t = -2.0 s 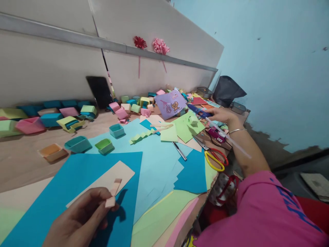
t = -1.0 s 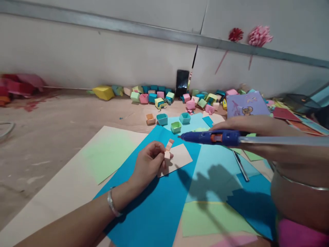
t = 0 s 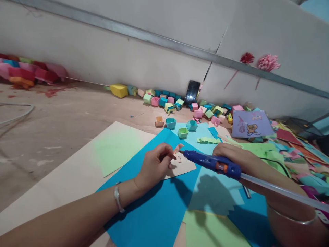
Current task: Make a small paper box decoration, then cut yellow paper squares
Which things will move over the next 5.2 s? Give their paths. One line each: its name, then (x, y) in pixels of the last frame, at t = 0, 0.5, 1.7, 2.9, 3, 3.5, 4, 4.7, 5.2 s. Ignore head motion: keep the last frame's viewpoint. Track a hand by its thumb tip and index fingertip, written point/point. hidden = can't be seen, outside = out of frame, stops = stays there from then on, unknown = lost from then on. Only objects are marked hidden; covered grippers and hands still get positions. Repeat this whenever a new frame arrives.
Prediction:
blue hot glue gun: (214, 164) (209, 162) (206, 163) (197, 140) (198, 139) (199, 141) (198, 143) stops
small peach paper strip: (178, 150) (178, 150) (178, 150) (178, 154) (179, 154) (182, 161) (183, 164) (181, 160) (183, 159)
left hand: (173, 155)/(172, 157) (173, 155)/(173, 158) (167, 159)/(173, 161) (176, 156)/(172, 157) (177, 157)/(173, 158) (181, 163)/(183, 165) (181, 165)/(184, 169) (177, 163)/(183, 162) (183, 161)/(183, 158)
right hand: (217, 168)/(217, 168) (212, 166)/(215, 167) (211, 164)/(214, 168) (182, 169)/(185, 147) (182, 167)/(186, 147) (182, 163)/(188, 149) (180, 166)/(187, 151) (184, 163)/(192, 151) (187, 161)/(189, 151)

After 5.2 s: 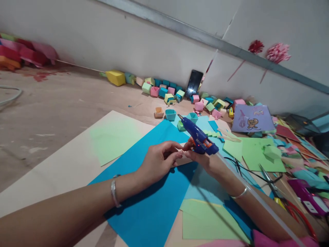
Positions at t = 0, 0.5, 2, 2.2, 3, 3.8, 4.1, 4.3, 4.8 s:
blue hot glue gun: (198, 136) (198, 133) (199, 149) (200, 150) (219, 127) (193, 137) (192, 141) (187, 142) (190, 140)
small peach paper strip: (182, 151) (182, 153) (175, 141) (175, 141) (176, 141) (183, 152) stops
left hand: (182, 153)/(182, 150) (181, 153)/(182, 154) (173, 143)/(174, 143) (173, 144)/(174, 144) (176, 144)/(174, 144) (178, 156)/(179, 157) (176, 158)/(179, 158) (175, 156)/(179, 156) (178, 156)/(178, 159)
right hand: (186, 153)/(189, 143) (186, 148)/(186, 144) (207, 151)/(213, 158) (206, 151)/(214, 157) (201, 143)/(204, 139) (184, 155)/(187, 140) (185, 159)/(186, 140) (185, 159)/(184, 146) (184, 156)/(186, 143)

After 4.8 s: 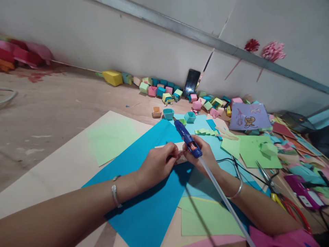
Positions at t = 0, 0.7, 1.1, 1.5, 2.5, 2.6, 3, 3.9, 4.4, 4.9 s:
blue hot glue gun: (188, 139) (188, 142) (194, 133) (244, 107) (210, 119) (207, 124) (194, 138) (193, 140) (201, 130) (192, 140)
small peach paper strip: (181, 153) (181, 151) (180, 147) (179, 149) (183, 189) stops
green accordion-folded paper strip: (207, 132) (207, 132) (207, 132) (207, 132) (198, 130) (193, 135) (182, 155) (180, 156) (183, 151) (178, 154)
left hand: (176, 155)/(176, 158) (174, 154)/(179, 155) (176, 148)/(176, 150) (180, 148)/(178, 151) (180, 151)/(180, 151) (180, 150)/(178, 145) (182, 161)/(183, 151) (183, 159)/(178, 155) (182, 162)/(178, 162) (181, 156)/(176, 157)
right hand: (182, 155)/(184, 142) (178, 157)/(182, 145) (185, 147)/(190, 138) (225, 117)/(223, 114) (204, 135)/(207, 126) (201, 141)/(203, 130) (190, 159)/(191, 144) (187, 162)/(188, 145) (189, 146)/(188, 141) (183, 160)/(182, 148)

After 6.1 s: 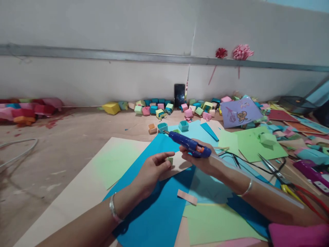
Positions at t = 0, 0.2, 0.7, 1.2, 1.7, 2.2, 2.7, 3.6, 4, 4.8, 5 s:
blue hot glue gun: (190, 145) (189, 146) (179, 159) (179, 158) (182, 157) (184, 155) (185, 156) (187, 153) (188, 155) (188, 153) (187, 156)
green accordion-folded paper strip: (170, 161) (164, 155) (161, 153) (162, 154) (163, 151) (165, 152) stops
left hand: (174, 162)/(174, 154) (167, 155)/(166, 151) (162, 153)/(160, 144) (168, 157)/(166, 145) (168, 156)/(166, 146) (170, 157)/(168, 145) stops
right hand: (182, 157)/(182, 151) (186, 156)/(191, 153) (184, 165)/(194, 165) (184, 164)/(193, 164) (185, 163)/(194, 163) (187, 161)/(196, 162) (187, 160)/(196, 162) (189, 158)/(198, 160) stops

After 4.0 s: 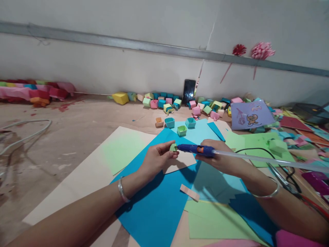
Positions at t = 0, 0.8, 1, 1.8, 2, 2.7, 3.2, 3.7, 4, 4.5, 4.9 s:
blue hot glue gun: (197, 150) (198, 148) (197, 151) (214, 135) (258, 104) (267, 133) (265, 148) stops
green accordion-folded paper strip: (173, 148) (173, 148) (173, 146) (175, 148) (174, 146) (177, 146) (174, 142) (166, 146) (162, 142) (171, 141) (170, 144)
small green paper box: (181, 130) (181, 130) (181, 130) (181, 130) (181, 130) (181, 130) (181, 130) (184, 133) (178, 141) (173, 143) (170, 146)
left hand: (178, 151)/(177, 140) (179, 151)/(177, 141) (177, 150)/(176, 139) (180, 152)/(179, 143) (181, 151)/(176, 142) (183, 150)/(176, 142) (179, 148)/(173, 140) (170, 151)/(166, 142) (170, 143)/(169, 138) (167, 141)/(169, 144) (168, 142)/(168, 146)
right hand: (196, 156)/(204, 159) (196, 155)/(204, 157) (196, 157)/(205, 159) (208, 141)/(215, 144) (249, 115)/(253, 113) (271, 143)/(275, 135) (211, 129)/(207, 121) (187, 137)/(184, 132) (184, 144)/(180, 139) (176, 146)/(171, 140) (172, 150)/(166, 142)

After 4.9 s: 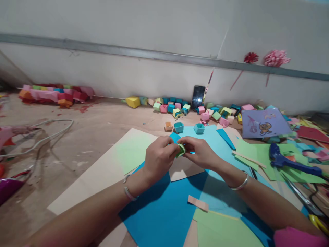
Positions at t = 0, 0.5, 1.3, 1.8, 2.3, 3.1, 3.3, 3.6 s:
blue hot glue gun: (282, 159) (282, 159) (282, 159) (282, 159) (282, 159) (282, 159) (282, 159) (274, 157)
green accordion-folded paper strip: (180, 149) (180, 149) hidden hidden hidden (180, 164) stops
small green paper box: (180, 151) (180, 150) (178, 155) (176, 153) (175, 152) (176, 166) (176, 166) (176, 162)
left hand: (179, 146)/(178, 151) (178, 149)/(177, 153) (175, 145)/(180, 145) (173, 144)/(180, 142) (171, 145)/(179, 143) (170, 158)/(183, 148) (172, 161)/(183, 154) (182, 169)/(184, 161)
right hand: (182, 155)/(176, 147) (182, 157)/(177, 147) (184, 160)/(173, 148) (186, 158)/(176, 145) (182, 154)/(177, 146) (281, 143)/(278, 142) unknown

